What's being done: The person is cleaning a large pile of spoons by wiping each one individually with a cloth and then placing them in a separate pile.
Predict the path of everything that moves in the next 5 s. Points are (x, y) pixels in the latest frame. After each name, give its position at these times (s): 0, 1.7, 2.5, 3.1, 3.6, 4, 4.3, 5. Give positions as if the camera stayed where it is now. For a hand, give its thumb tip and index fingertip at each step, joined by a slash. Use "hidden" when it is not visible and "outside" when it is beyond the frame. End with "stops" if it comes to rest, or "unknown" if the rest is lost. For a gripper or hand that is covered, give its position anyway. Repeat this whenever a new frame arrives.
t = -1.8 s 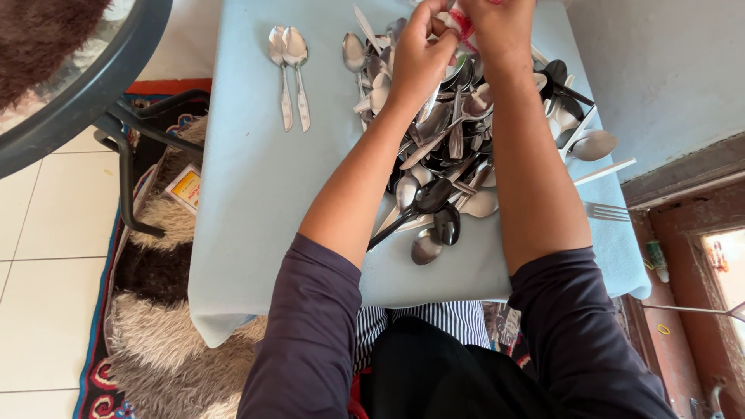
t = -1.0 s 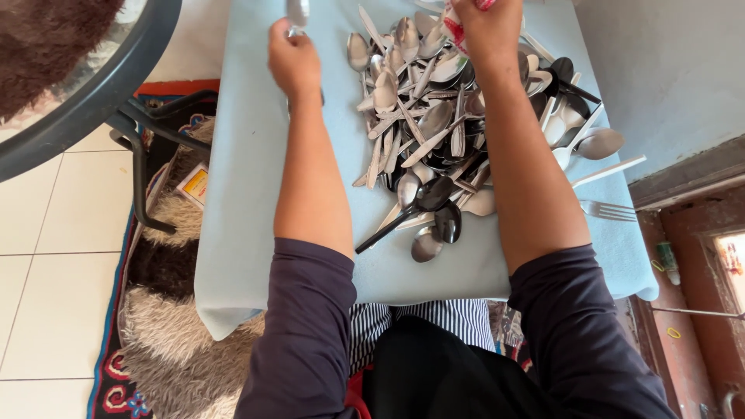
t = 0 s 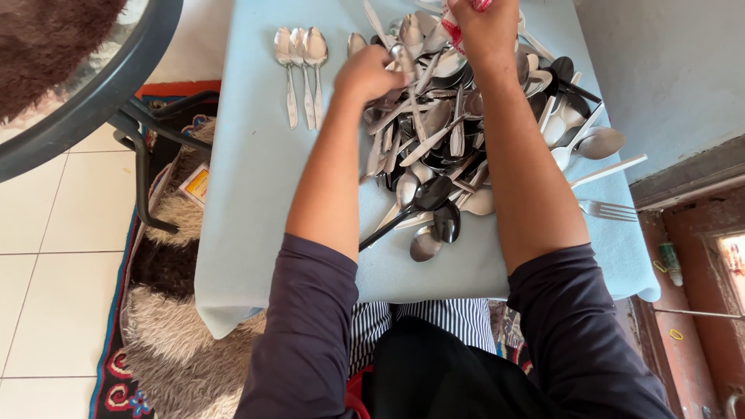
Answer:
red and white cloth: (458, 22) (463, 26) (462, 27) (461, 28) (469, 19) (466, 15) (475, 7) (476, 1)
silver metal spoon: (407, 93) (416, 60) (438, 56) (441, 67) stops
left hand: (408, 82)/(397, 82) outside (446, 13)/(444, 11) (452, 37)/(456, 17) (463, 42)/(463, 25) (458, 46)/(460, 32) stops

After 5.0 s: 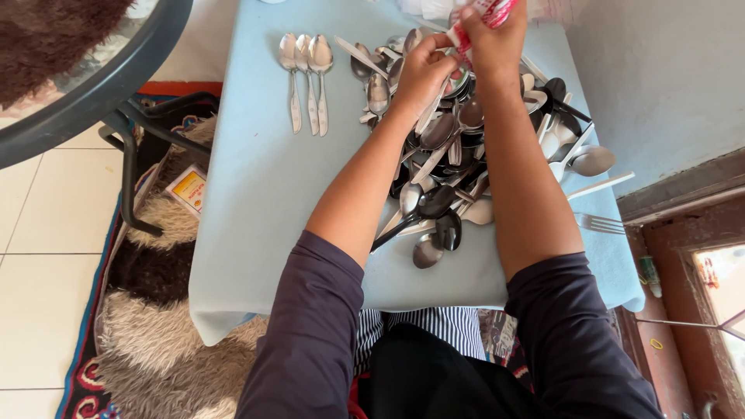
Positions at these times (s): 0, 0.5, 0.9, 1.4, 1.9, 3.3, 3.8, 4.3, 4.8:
red and white cloth: (480, 20) (484, 23) (476, 30) (469, 34) (464, 38) (419, 41) (447, 41) (466, 33) (451, 40)
silver metal spoon: (447, 79) (456, 64) (451, 65) (450, 62) (446, 63) (400, 48) (401, 59) (421, 55) (435, 49)
left hand: (460, 60)/(462, 50) (459, 61)/(464, 53) (459, 59)/(452, 57) (455, 56)/(450, 60) (456, 59)/(450, 62) (390, 16)/(396, 16) (392, 18)/(395, 18) (428, 22)/(435, 29) (443, 35)/(452, 44)
right hand: (465, 11)/outside (480, 9)/outside (476, 10)/outside (463, 15)/(480, 3) (459, 19)/(474, 13) (419, 71)/(421, 47) (443, 55)/(452, 22) (426, 52)/(438, 25) (434, 35)/(446, 17)

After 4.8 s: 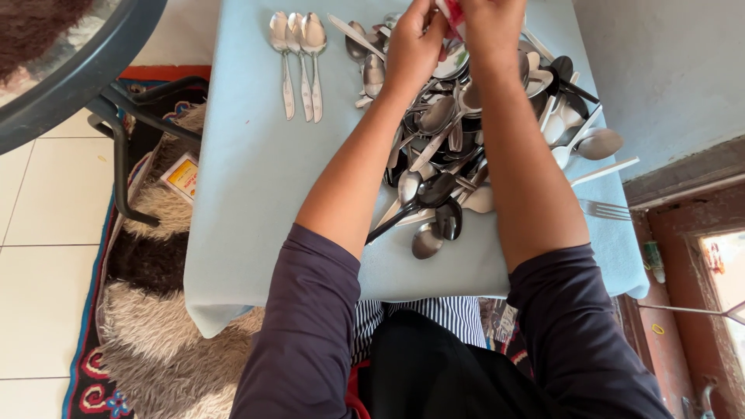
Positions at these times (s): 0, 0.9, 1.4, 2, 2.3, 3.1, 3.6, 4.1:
red and white cloth: (452, 15) (457, 16) (460, 18) (465, 21) (472, 25) (467, 28) (471, 27) (465, 34)
left hand: (443, 10)/(453, 20) (450, 14)/(452, 28) (439, 11)/(452, 4) (432, 6)/(432, 2) (451, 21)/(453, 16) (450, 23)/(451, 24) (449, 27)/(451, 29) (447, 29)/(449, 31)
right hand: (433, 10)/outside outside unknown

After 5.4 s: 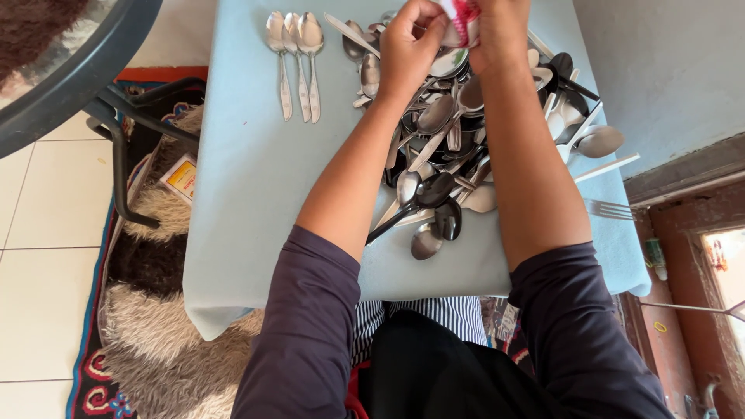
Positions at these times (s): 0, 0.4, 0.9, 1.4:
red and white cloth: (460, 21) (443, 23) (437, 22) (435, 30)
silver metal spoon: (433, 28) (418, 18) (414, 17) (412, 30)
left hand: (442, 19)/(445, 19) (435, 12)/(438, 11) (420, 17)/(428, 12) outside
right hand: outside (438, 1)/outside outside (415, 9)/outside

